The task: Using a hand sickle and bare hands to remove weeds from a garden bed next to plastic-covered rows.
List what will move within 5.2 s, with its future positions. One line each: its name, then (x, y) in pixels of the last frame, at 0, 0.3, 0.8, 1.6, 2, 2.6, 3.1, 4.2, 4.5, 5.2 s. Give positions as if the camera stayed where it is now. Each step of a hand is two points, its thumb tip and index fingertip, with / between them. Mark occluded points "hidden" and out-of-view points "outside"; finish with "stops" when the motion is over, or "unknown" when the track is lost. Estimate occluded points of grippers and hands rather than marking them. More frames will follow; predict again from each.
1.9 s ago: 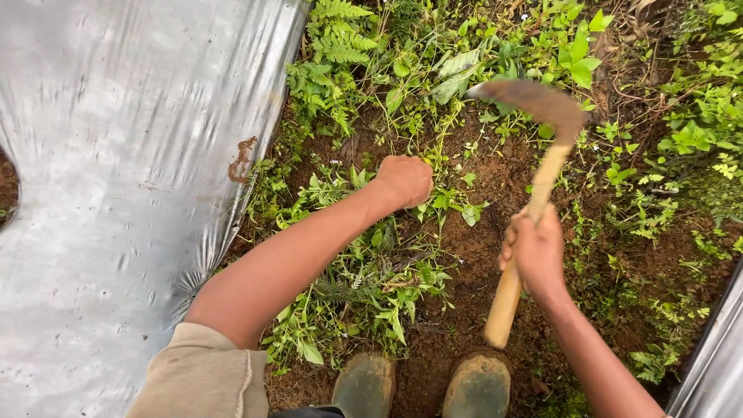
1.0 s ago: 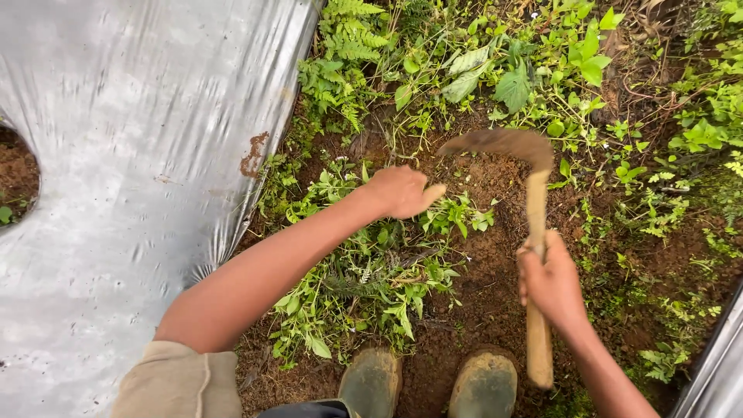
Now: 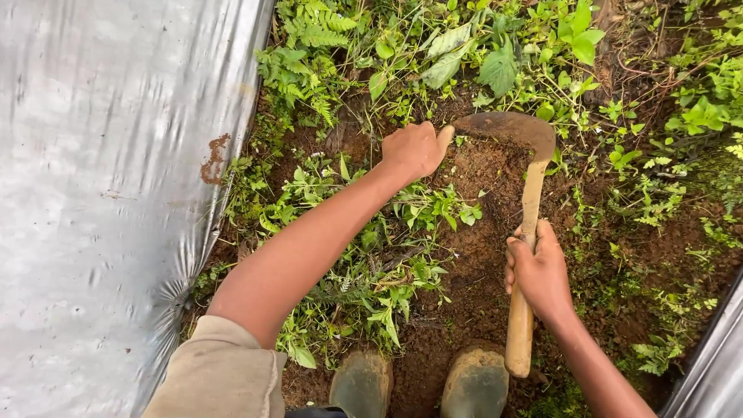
hand sickle with wooden handle: (532, 200) (576, 182) (574, 184) (571, 202) (567, 198) (572, 201) (556, 191) (514, 262) (698, 258) (742, 258)
left hand: (440, 136)/(429, 148) (429, 147)/(427, 154) (429, 156)/(423, 168) (449, 149)/(453, 142) (450, 148)/(455, 145) (441, 136)/(448, 138) (419, 172)/(421, 174) (421, 231)/(408, 228) (470, 219)/(475, 197) (541, 114)/(542, 81)
right hand: (514, 243)/(513, 234) (538, 224)/(540, 216) (540, 225)/(541, 217) (542, 242)/(544, 235) (538, 238)/(540, 232) (545, 239)/(547, 232) (529, 232)/(531, 223) (514, 298)/(511, 285) (654, 300)/(657, 291) (685, 297)/(694, 282)

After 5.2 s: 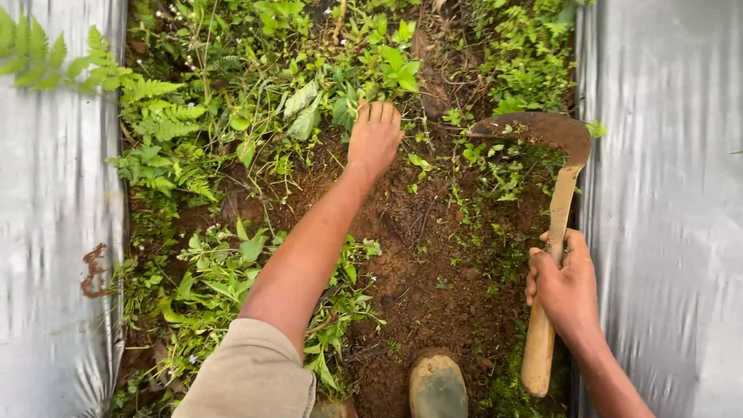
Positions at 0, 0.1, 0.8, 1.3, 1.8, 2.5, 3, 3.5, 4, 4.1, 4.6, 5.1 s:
hand sickle with wooden handle: (561, 209) (542, 201) (461, 201) (437, 223) (418, 207) (447, 200) (439, 205) (420, 248) (425, 239) (439, 224) (439, 225) (367, 87)
broad-leaved weed clump: (325, 113) (325, 113) (331, 113) (321, 118) (325, 130) (312, 179) (301, 183) (316, 203) (274, 239) (264, 244) (275, 243) hidden
thin-stemmed weed tuft: hidden hidden (252, 124) (252, 124) (252, 124) (252, 124) (252, 124) (252, 124) (252, 124) (252, 124) (252, 124) (268, 155)
left hand: (401, 135)/(392, 108) (390, 133)/(382, 120) (373, 145)/(375, 146) (336, 155)/(342, 159) (347, 175)/(346, 183) (341, 232)/(323, 232) (342, 199)/(334, 166) (337, 213)/(334, 189) (330, 245)/(325, 238) (332, 245)/(320, 254) (291, 155)/(247, 100) (285, 173)/(277, 173)
right hand: (537, 254)/(540, 239) (521, 245)/(524, 231) (446, 231)/(447, 225) (428, 257)/(428, 251) (415, 231)/(413, 225) (440, 238)/(438, 230) (438, 232)/(435, 224) (425, 277)/(421, 268) (425, 272)/(424, 270) (431, 256)/(432, 254) (435, 257)/(432, 237) (361, 131)/(358, 112)

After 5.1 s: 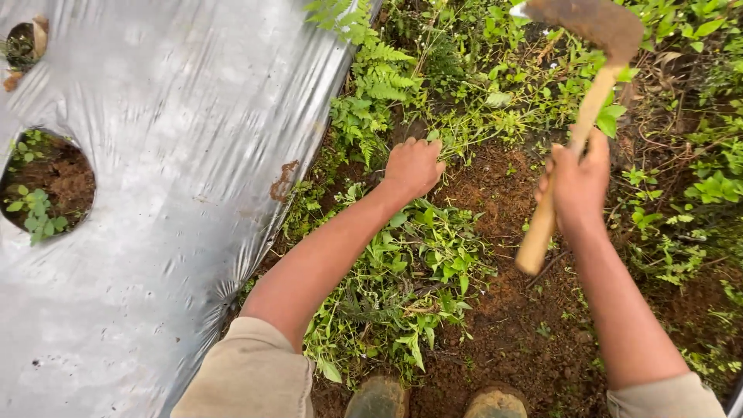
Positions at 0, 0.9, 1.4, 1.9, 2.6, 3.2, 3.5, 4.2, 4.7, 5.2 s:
hand sickle with wooden handle: (586, 114) (560, 162) (598, 187) (605, 165) (552, 188) (514, 209) (503, 213) (524, 202) (504, 277) (547, 233)
thin-stemmed weed tuft: (435, 142) (446, 179) (439, 149) (410, 152) (403, 157) (423, 168) (421, 171) (419, 210) (434, 223) (435, 237)
left hand: (441, 163)/(432, 160) (453, 193)/(444, 179) (486, 136)/(459, 114) (448, 148)/(440, 156) (443, 157)/(434, 166) (434, 166)/(425, 179) (429, 176)/(420, 187) (434, 214)/(420, 210) (440, 225)/(446, 219) (441, 224)/(443, 200)
right hand: (557, 152)/(561, 133) (526, 203)/(533, 189) (556, 227)/(567, 211) (549, 212)/(560, 197) (527, 229)/(529, 217) (507, 233)/(504, 226) (505, 238)/(503, 229) (515, 234)/(512, 225) (517, 314)/(514, 293) (540, 262)/(537, 251)

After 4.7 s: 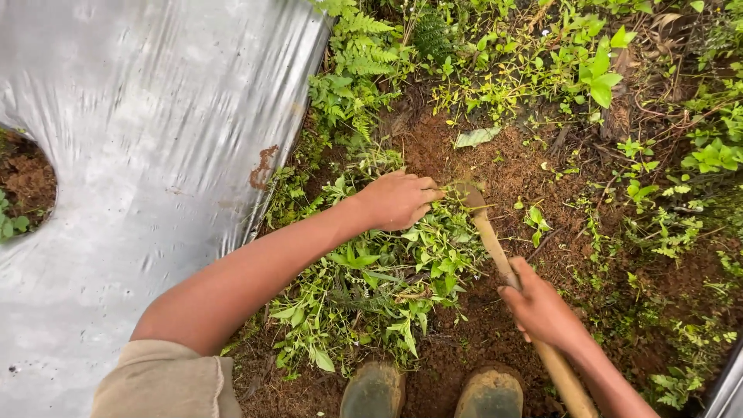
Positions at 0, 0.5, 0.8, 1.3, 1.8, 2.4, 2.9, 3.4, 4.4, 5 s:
hand sickle with wooden handle: (497, 255) (540, 209) (504, 263) (550, 266) (497, 270) (570, 243) (549, 159) (555, 106) (514, 100) (485, 110)
fern fronds: (361, 37) (361, 37) (361, 37) (361, 37) (361, 37) (361, 37) (361, 37) (361, 37) (401, 51) (365, 95)
left hand: (430, 206)/(436, 199) (432, 204)/(433, 179) (459, 206)/(468, 178) (453, 202)/(441, 187) (436, 207)/(435, 194) (391, 122)/(388, 96) (283, 100)/(261, 66) (332, 69)/outside (361, 74)/(360, 71) (334, 63)/(351, 48)
right hand: (511, 293)/(508, 272) (533, 239)/(530, 228) (498, 294)/(499, 293) (529, 289)/(531, 281) (488, 298)/(487, 286) (552, 285)/(564, 272) (594, 223)/(593, 199) (601, 171)/(604, 169) (505, 150)/(503, 136) (477, 153)/(476, 136)

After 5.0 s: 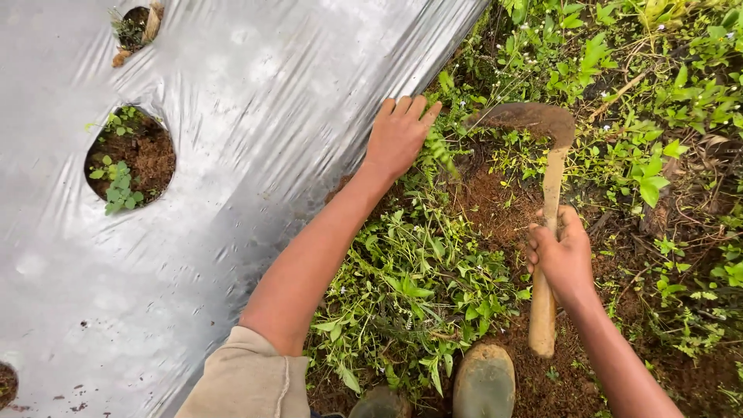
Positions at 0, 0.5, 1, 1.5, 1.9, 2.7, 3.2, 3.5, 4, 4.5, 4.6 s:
hand sickle with wooden handle: (551, 195) (519, 166) (518, 159) (530, 190) (532, 198) (490, 233) (527, 181) (473, 205) (480, 223) (516, 198) (517, 198)
fern fronds: (439, 151) (444, 143) (444, 149) (457, 177) (453, 175) (442, 185) (441, 175) (436, 174) (437, 171) (438, 167) (441, 164)
left hand: (419, 118)/(436, 109) (416, 127)/(424, 129) (420, 134)/(424, 141) (427, 182)/(443, 141) (415, 156)/(418, 152) (456, 146)/(445, 142) (403, 171)/(416, 157) (395, 165)/(419, 154) (395, 159)/(416, 146) (408, 151)/(415, 114) (407, 153)/(408, 125)
right hand: (537, 229)/(537, 214) (513, 215)/(511, 203) (516, 210)/(511, 198) (518, 226)/(517, 217) (519, 234)/(518, 225) (484, 263)/(483, 256) (514, 217)/(510, 211) (468, 226)/(462, 225) (474, 247)/(471, 242) (499, 235)/(499, 224) (500, 236)/(500, 225)

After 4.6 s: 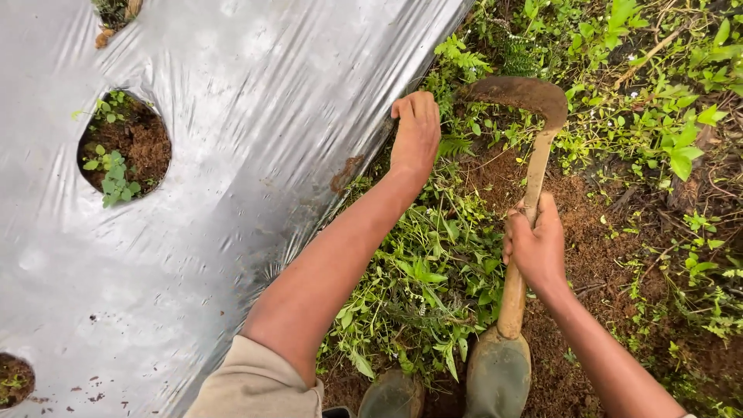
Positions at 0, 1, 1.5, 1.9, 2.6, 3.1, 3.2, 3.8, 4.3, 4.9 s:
hand sickle with wooden handle: (535, 176) (494, 187) (493, 191) (494, 193) (547, 151) (500, 170) (499, 185) (547, 170) (543, 160) (509, 238)
fern fronds: (452, 143) (452, 142) (452, 146) (454, 148) (457, 141) (456, 146) (460, 170) (460, 164) (469, 171) hidden
left hand: (415, 132)/(415, 102) (411, 133)/(407, 136) (413, 131)/(408, 135) (411, 131)/(407, 134) (410, 133)/(407, 138) (416, 147)/(412, 148) (428, 165)/(422, 163) (426, 198)/(408, 195) (462, 182)/(445, 180) (445, 200)/(433, 195)
right hand: (517, 218)/(516, 207) (501, 219)/(495, 215) (498, 224)/(492, 219) (498, 226)/(491, 221) (509, 202)/(508, 195) (498, 212)/(490, 203) (501, 220)/(494, 216) (531, 212)/(528, 205) (526, 187)/(520, 184) (512, 253)/(510, 249)

